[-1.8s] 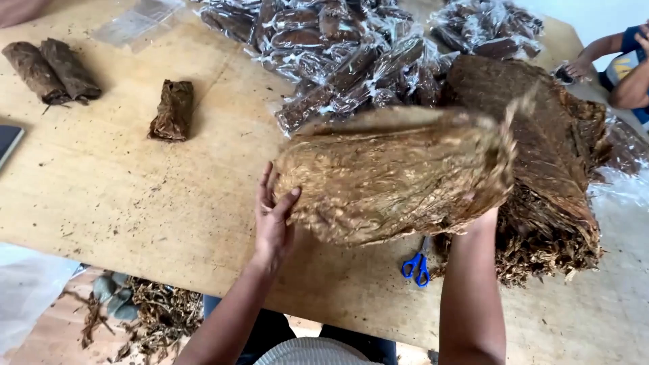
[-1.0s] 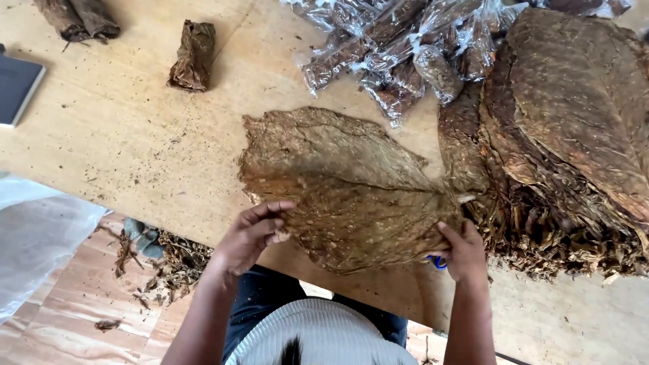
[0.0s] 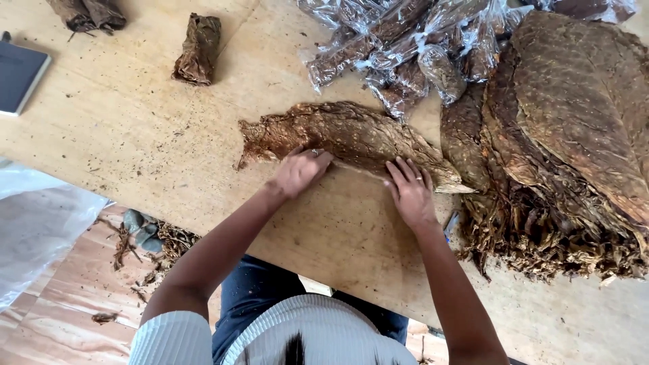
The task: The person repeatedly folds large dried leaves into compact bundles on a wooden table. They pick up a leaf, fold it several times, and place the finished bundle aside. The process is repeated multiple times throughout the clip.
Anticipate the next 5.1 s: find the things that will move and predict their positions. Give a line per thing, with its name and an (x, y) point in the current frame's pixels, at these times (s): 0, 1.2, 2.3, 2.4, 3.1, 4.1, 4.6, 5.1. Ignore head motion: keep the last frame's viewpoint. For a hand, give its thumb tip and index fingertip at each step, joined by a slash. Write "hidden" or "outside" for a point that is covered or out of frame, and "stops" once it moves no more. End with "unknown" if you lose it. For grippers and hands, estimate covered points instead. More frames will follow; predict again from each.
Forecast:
dried tobacco leaf: (350, 140) (397, 171) (353, 154) (370, 164) (447, 80) (389, 165) (363, 155) (366, 154)
left hand: (325, 175)/(331, 165) (330, 141)/(335, 145) (311, 153)/(302, 149) (332, 154)/(321, 144) (312, 176)/(354, 144) (401, 194)/(388, 152) (387, 208)/(387, 186) (363, 218)/(358, 210)
right hand: (386, 184)/(388, 162) (465, 168)/(462, 153) (369, 198)/(388, 168) (347, 179)/(360, 134) (528, 128)/(528, 108) (428, 194)/(435, 190) (391, 176)/(392, 168) (360, 187)/(356, 169)

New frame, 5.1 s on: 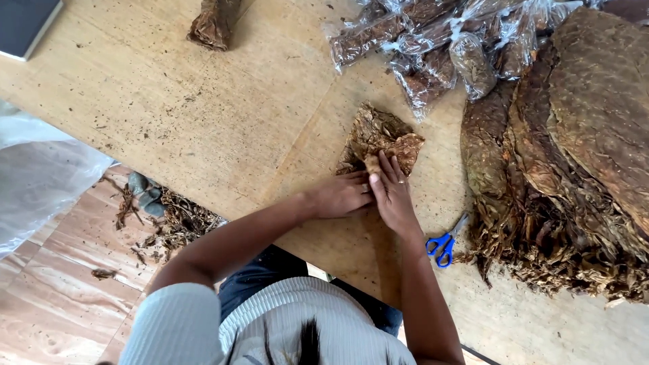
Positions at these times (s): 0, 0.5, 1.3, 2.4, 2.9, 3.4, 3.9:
dried tobacco leaf: (381, 145) (383, 147) (382, 157) (366, 145) (361, 141) (345, 136) (348, 119)
dried tobacco leaf: (606, 101) (606, 101) (606, 101) (606, 101) (606, 101) (606, 101) outside
left hand: (371, 210)/(366, 202) (353, 186)/(368, 179) (363, 145)/(365, 143) (394, 166)/(390, 147) (378, 159)/(356, 127) (369, 166)/(355, 134) (353, 158)/(356, 123)
right hand: (371, 178)/(369, 159) (351, 198)/(369, 172) (398, 168)/(407, 154) (398, 158)/(395, 154) (388, 155)/(394, 139) (372, 198)/(376, 171) outside

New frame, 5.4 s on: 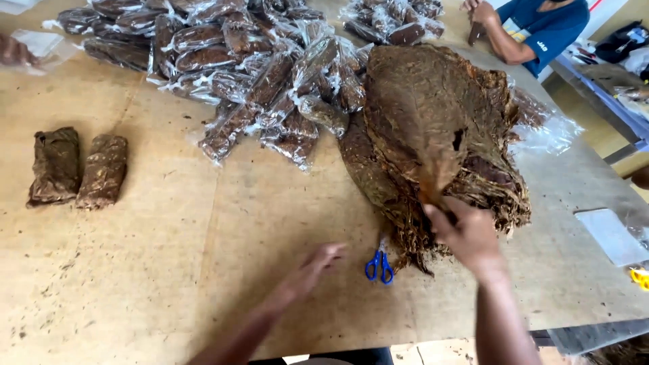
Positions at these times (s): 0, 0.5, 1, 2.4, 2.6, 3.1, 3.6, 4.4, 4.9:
dried tobacco leaf: (421, 117) (393, 147) (317, 198) (295, 224) (286, 215) (287, 226) (284, 228) (268, 236) (269, 231)
left hand: (328, 247)/(341, 244) (362, 245)/(366, 262) (321, 298)/(354, 290) (255, 223)/(227, 202) (308, 228)/(289, 202) (332, 263)/(312, 225) (303, 252)/(299, 227) (288, 259)/(279, 239) (300, 199)/(286, 197)
right hand: (428, 215)/(427, 202) (390, 247)/(369, 204) (257, 189)/(251, 188) (344, 214)/(336, 213) (336, 216)/(325, 216) (334, 212)/(345, 216) (323, 221)/(337, 227) (263, 246)/(273, 217) (252, 279)/(266, 234)

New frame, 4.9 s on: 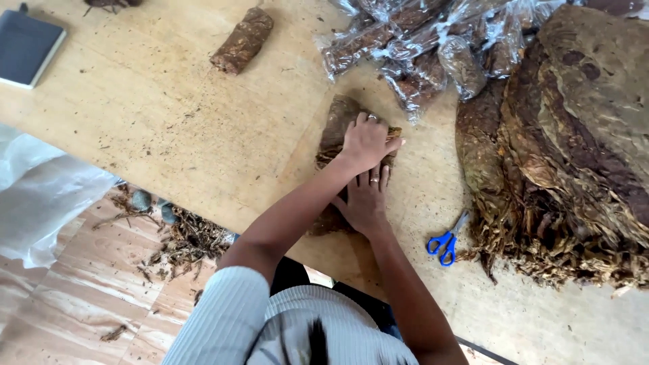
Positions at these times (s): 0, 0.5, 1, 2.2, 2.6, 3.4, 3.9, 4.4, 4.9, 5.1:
dried tobacco leaf: (353, 162) (350, 164) (353, 168) (360, 151) (359, 149) (353, 144) (356, 158) (354, 157) (354, 159) (349, 155)
left hand: (398, 143)/(384, 136) (400, 119)/(392, 124) (379, 138)/(383, 134) (343, 150)/(334, 139) (350, 133)/(333, 130) (325, 178)/(334, 153) (334, 158)/(327, 156) (332, 148)/(325, 144) (329, 157)/(327, 151) (328, 148)/(325, 146)
right hand: (322, 197)/(349, 163) (321, 203)/(344, 164) (335, 197)/(341, 159) (401, 159)/(395, 174) (382, 168)/(388, 168) (381, 184)/(380, 166) (392, 165)/(389, 167) (391, 160)/(392, 161) (373, 183)/(380, 165) (378, 177)/(378, 158)

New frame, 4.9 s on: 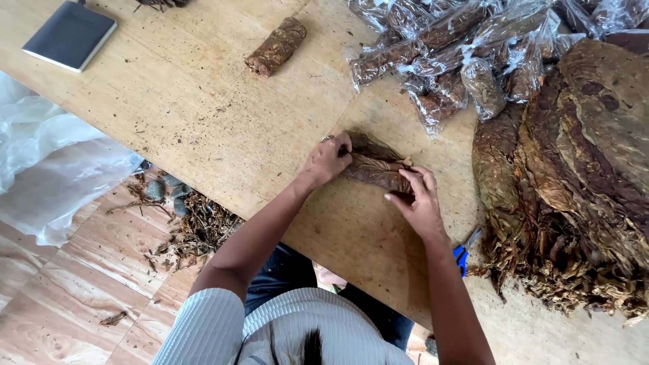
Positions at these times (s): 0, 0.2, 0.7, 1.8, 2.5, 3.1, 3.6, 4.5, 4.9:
dried tobacco leaf: (375, 164) (369, 161) (372, 137) (306, 55) (300, 52) (297, 64) stops
dried tobacco leaf: (610, 114) (610, 114) (610, 114) (610, 114) (643, 124) (606, 140) (387, 129) (379, 196) (351, 201)
left hand: (350, 161)/(349, 155) (349, 153)/(347, 150) (393, 157)/(388, 135) (307, 89)/(313, 59) (302, 80)/(306, 56) (325, 113)/(333, 86) (368, 210)/(395, 212) (241, 180)/(282, 166) (201, 192)/(246, 177)
right hand: (392, 189)/(401, 172) (397, 183)/(399, 166) (400, 154)/(400, 148) outside outside (557, 200)/(563, 168) (442, 22)/(408, 14) (534, 190)/(530, 178) (470, 207)/(463, 207)

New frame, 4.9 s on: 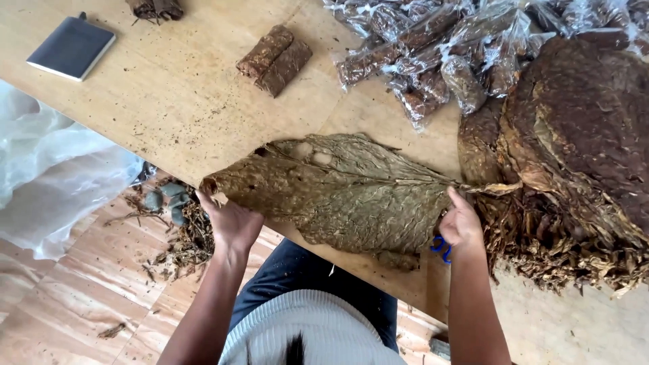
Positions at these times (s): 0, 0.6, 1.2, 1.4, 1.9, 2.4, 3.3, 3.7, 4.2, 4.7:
dried tobacco leaf: (345, 193) (389, 153) (390, 176) (372, 177) (335, 169) (363, 184) (373, 194) (374, 187) (362, 179) (357, 183)
left hand: (200, 178)/(242, 166) (291, 140)/(296, 135) (316, 176)/(318, 171) (322, 184)/(323, 175) (298, 168)/(298, 158) (334, 152)/(340, 146) (377, 169)/(383, 143) (375, 183)/(391, 165) (379, 196)/(384, 179) (354, 186)/(361, 183)
right hand: (459, 193)/(452, 195) (504, 158)/(520, 164) (509, 139)/(523, 149) (441, 122)/(453, 125) (390, 140)/(387, 126) (431, 184)/(438, 184) (423, 186)/(429, 187) (419, 182)/(427, 184) (365, 169)/(382, 145) (364, 168)/(364, 150)

